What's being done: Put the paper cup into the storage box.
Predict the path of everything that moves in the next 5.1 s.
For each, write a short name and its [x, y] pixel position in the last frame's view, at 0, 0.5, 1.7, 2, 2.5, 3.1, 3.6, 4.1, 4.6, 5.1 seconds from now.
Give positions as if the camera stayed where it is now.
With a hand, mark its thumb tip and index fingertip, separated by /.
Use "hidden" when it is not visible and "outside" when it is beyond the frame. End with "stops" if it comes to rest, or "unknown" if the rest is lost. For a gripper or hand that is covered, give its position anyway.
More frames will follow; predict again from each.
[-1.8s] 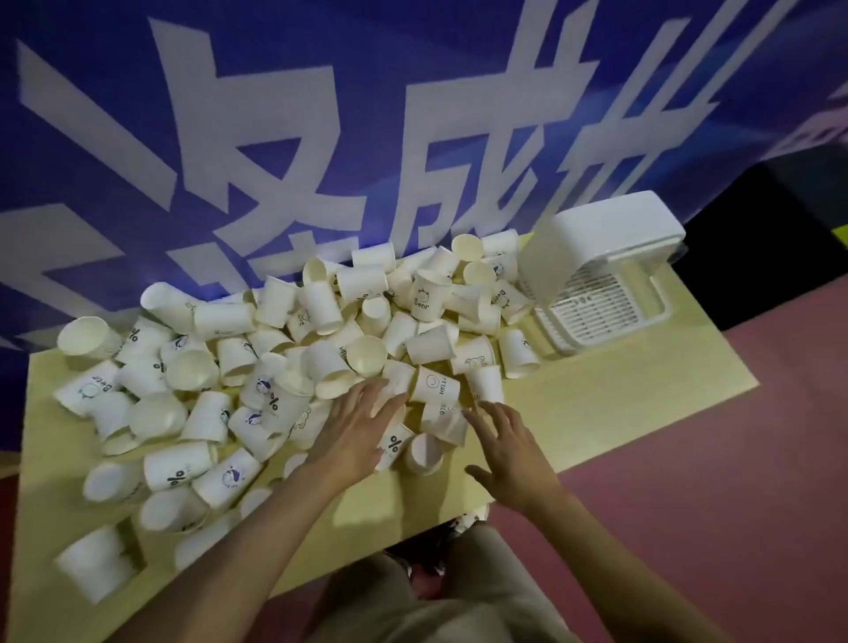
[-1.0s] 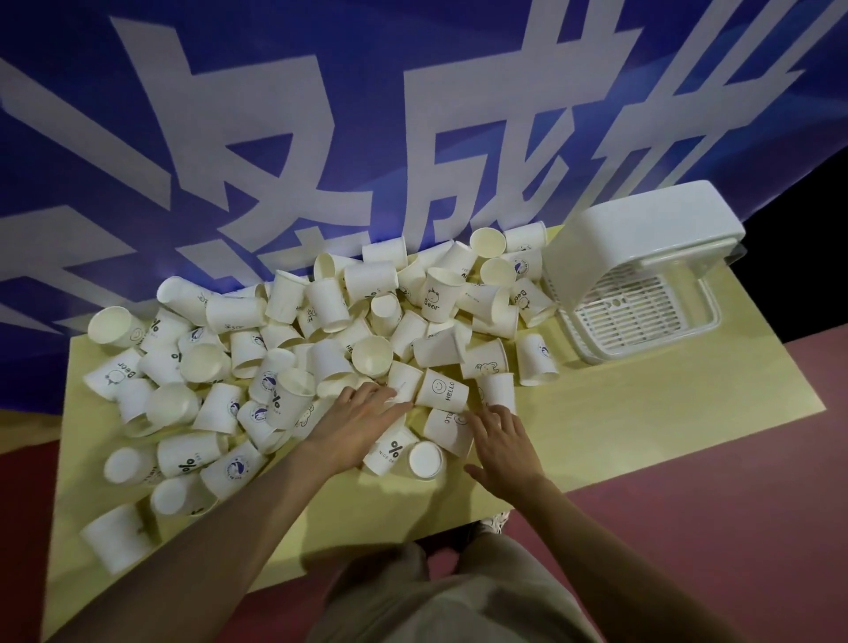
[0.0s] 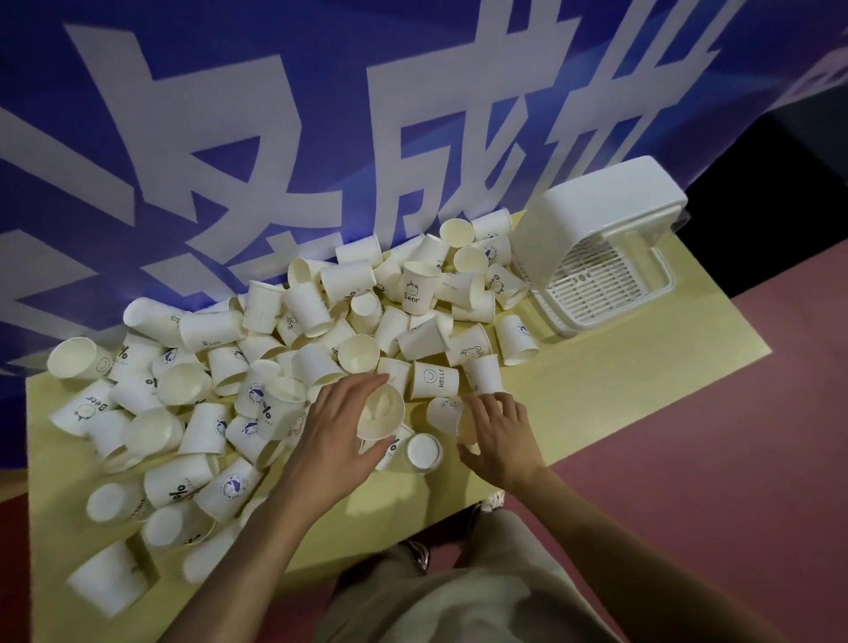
white paper cup: [379, 414] [516, 365] [601, 289] [603, 287] hidden hidden hidden hidden hidden hidden
white paper cup with small print: [450, 418] [598, 353] [653, 266] [623, 284] [589, 296] [589, 295] [589, 295] [589, 295] [589, 295] hidden
plain white paper cup: [484, 375] [484, 375] [484, 375] [484, 375] [484, 375] [491, 370] [507, 383] [513, 393] [551, 348] [627, 280]
paper cup with blue logo: [515, 339] [515, 339] [515, 339] [515, 339] [515, 339] [515, 338] [525, 342] [531, 349] [582, 333] [672, 313]
left hand: [391, 436]/[382, 377] [533, 389]/[520, 335] [616, 305]/[589, 272] [600, 328]/[575, 295] [570, 373]/[540, 344] [512, 383]/[483, 352] [526, 393]/[509, 394] [538, 400]/[513, 384] [567, 360]/[546, 325] [643, 297]/[629, 260]
right hand: [460, 455]/[470, 409] [601, 388]/[602, 336] [660, 282]/[651, 243] [623, 306]/[613, 266] [589, 319]/[576, 281] [546, 353]/[519, 323] [534, 329]/[523, 323] [535, 365]/[523, 328] [596, 351]/[580, 312] [686, 322]/[685, 284]

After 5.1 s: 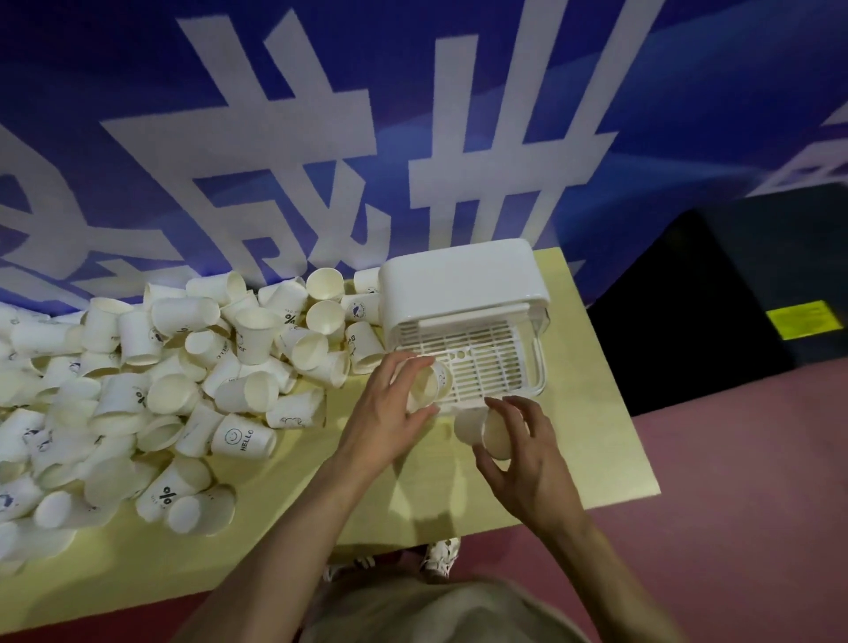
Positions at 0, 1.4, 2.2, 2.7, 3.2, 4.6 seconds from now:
paper cup with blue logo: [484, 430] [445, 380] [437, 382] stops
white paper cup with dark print: [200, 512] [200, 512] [200, 512] [198, 512] [211, 513] [328, 464]
paper cup with animal drawing: [295, 410] [295, 410] [295, 410] [295, 410] [300, 425] [400, 425]
left hand: [436, 406]/[429, 360] [378, 445]/[359, 406] [264, 491]/[241, 460] [158, 539]/[147, 502] [184, 536]/[182, 496] [328, 494]/[310, 432]
right hand: [478, 448]/[488, 402] [430, 401]/[438, 356] [381, 420]/[384, 377] [303, 445]/[306, 391] [297, 453]/[312, 414] [394, 455]/[411, 407]

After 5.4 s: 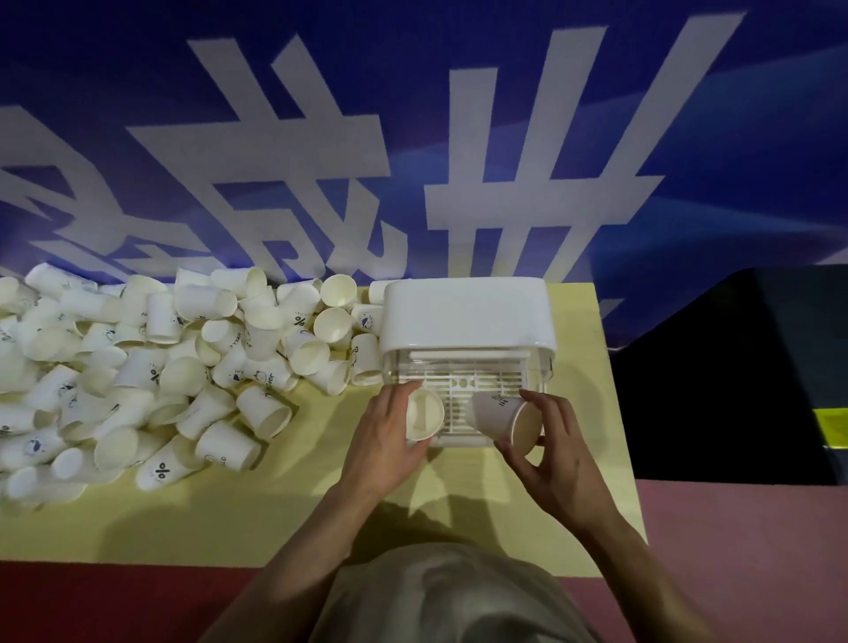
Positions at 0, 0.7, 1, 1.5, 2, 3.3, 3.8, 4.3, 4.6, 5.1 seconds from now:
paper cup with animal drawing: [505, 419] [487, 421] [444, 413] [432, 408] hidden [427, 409] [427, 409] [427, 409] [427, 409] hidden
paper cup with percent sign: [168, 464] [168, 464] [168, 464] [168, 464] [168, 464] [169, 481] [151, 487] [253, 453] [363, 419] [419, 414]
HELLO smiley paper cup: [228, 445] [228, 445] [228, 445] [228, 445] [228, 445] [218, 443] [245, 454] [353, 447] [444, 449] [498, 435]
left hand: [432, 436]/[418, 383] [444, 436]/[418, 381] [418, 444]/[394, 394] [361, 472]/[342, 431] [257, 480]/[236, 448] [167, 505]/[164, 472] [158, 510]/[156, 458] [273, 480]/[261, 419] [379, 445]/[363, 384] [429, 434]/[421, 383]
right hand: [500, 439]/[524, 391] [486, 441]/[506, 393] [442, 434]/[454, 381] [415, 433]/[420, 381] [378, 446]/[386, 399] [212, 470]/[204, 431] [228, 483]/[244, 451] [325, 475]/[346, 418] [434, 476]/[450, 423] [491, 461]/[516, 410]

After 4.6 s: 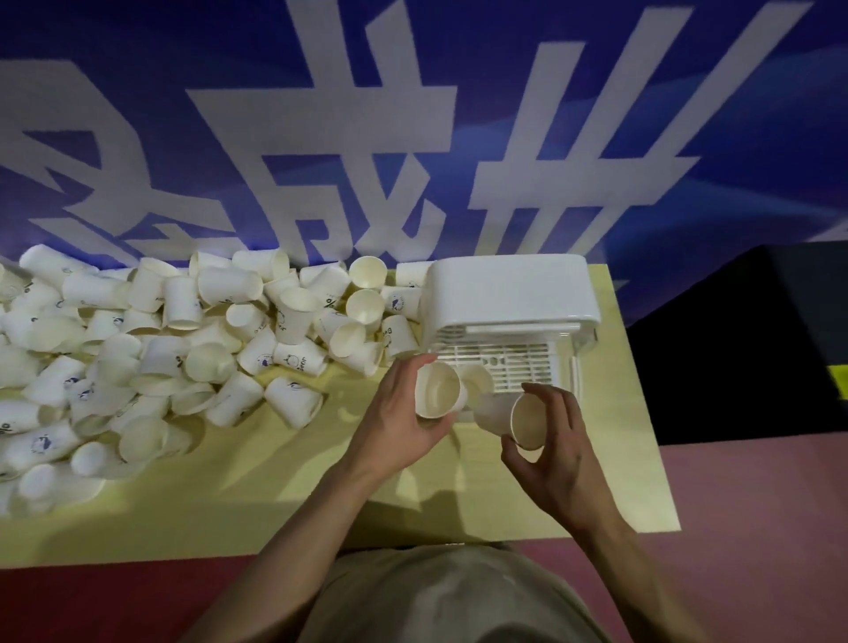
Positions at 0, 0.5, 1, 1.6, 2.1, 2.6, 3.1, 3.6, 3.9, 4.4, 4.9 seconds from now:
paper cup with percent sign: [439, 390] [489, 384] [480, 385] [476, 382] hidden hidden hidden hidden hidden hidden hidden
HELLO smiley paper cup: [513, 416] [559, 401] [558, 394] [493, 385] [469, 382] stops
left hand: [452, 415]/[432, 357] [491, 405]/[482, 356] [486, 408]/[466, 359] [467, 422]/[439, 373] [414, 444]/[395, 404] [321, 433]/[305, 394] [307, 423]/[304, 381] [300, 421]/[307, 386] [293, 418]/[293, 383] [301, 414]/[293, 374] [298, 410]/[283, 371]
right hand: [509, 441]/[524, 390] [560, 424]/[583, 375] [560, 413]/[579, 369] [493, 406]/[501, 359] [462, 408]/[465, 360] [430, 411]/[439, 362] [366, 397]/[374, 351] [339, 369]/[353, 319] [323, 351]/[344, 309] [336, 356]/[351, 314] [337, 335]/[343, 298]

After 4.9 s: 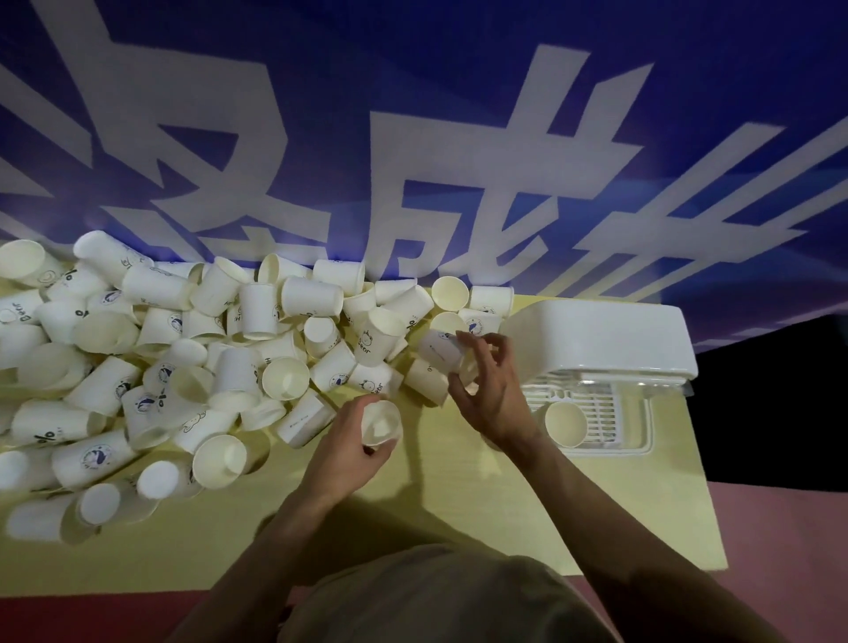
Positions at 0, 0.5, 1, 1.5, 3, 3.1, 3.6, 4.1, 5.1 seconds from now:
white paper cup with faint print: [379, 423] [498, 440] [582, 430] [558, 426] hidden hidden hidden hidden hidden
paper cup with blue logo: [448, 354] [592, 439] [671, 462] [673, 442] [562, 426] stops
white paper cup with cream interior: [223, 460] [223, 460] [223, 460] [223, 460] [223, 460] [223, 460] [223, 460] [225, 458] [270, 464]
white paper cup with small lettering: [305, 419] [305, 419] [305, 419] [305, 419] [305, 419] [305, 419] [305, 419] [305, 419] [336, 434]
left hand: [396, 442]/[377, 398] [521, 466]/[506, 412] [613, 455]/[611, 408] [594, 451]/[581, 405] [501, 496]/[474, 447] [485, 494]/[461, 446] [302, 492]/[274, 450] [223, 479]/[194, 435] [276, 482]/[252, 437]
right hand: [453, 371]/[462, 334] [595, 468]/[619, 427] [681, 489]/[709, 449] [687, 464]/[703, 420] [553, 449]/[559, 405] [554, 451]/[561, 407] [408, 457]/[410, 417] [326, 429]/[337, 400] [332, 441]/[347, 433]

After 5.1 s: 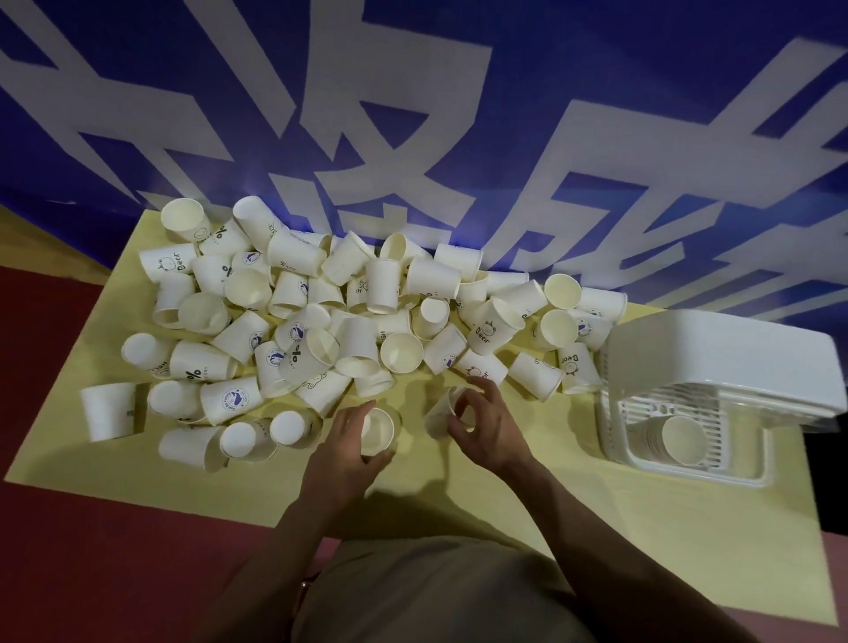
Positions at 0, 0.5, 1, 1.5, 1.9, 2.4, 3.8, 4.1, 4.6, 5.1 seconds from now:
white paper cup with cream interior: [375, 431] [469, 426] [641, 437] [664, 439] [644, 429] hidden hidden hidden hidden hidden
white paper cup with small lettering: [449, 412] [555, 431] [746, 481] [836, 488] [783, 469] [689, 446] [684, 439] stops
paper cup with bear print: [496, 325] [496, 325] [496, 325] [496, 325] [496, 325] [496, 325] [496, 325] [496, 325] [501, 335] [527, 352]
left hand: [395, 447]/[373, 402] [503, 458]/[484, 400] [714, 481]/[697, 415] [747, 479]/[723, 419] [707, 474]/[697, 411] [694, 488]/[677, 430] [501, 416]/[498, 374] [457, 388]/[452, 344] [415, 376]/[406, 330] [420, 379]/[413, 336]
right hand: [448, 418]/[460, 413] [555, 446]/[566, 402] [757, 501]/[772, 468] outside [806, 489]/[806, 446] [697, 468]/[692, 426] [576, 417]/[591, 379] [510, 356]/[528, 321] [505, 348]/[517, 343] [526, 367]/[534, 365]

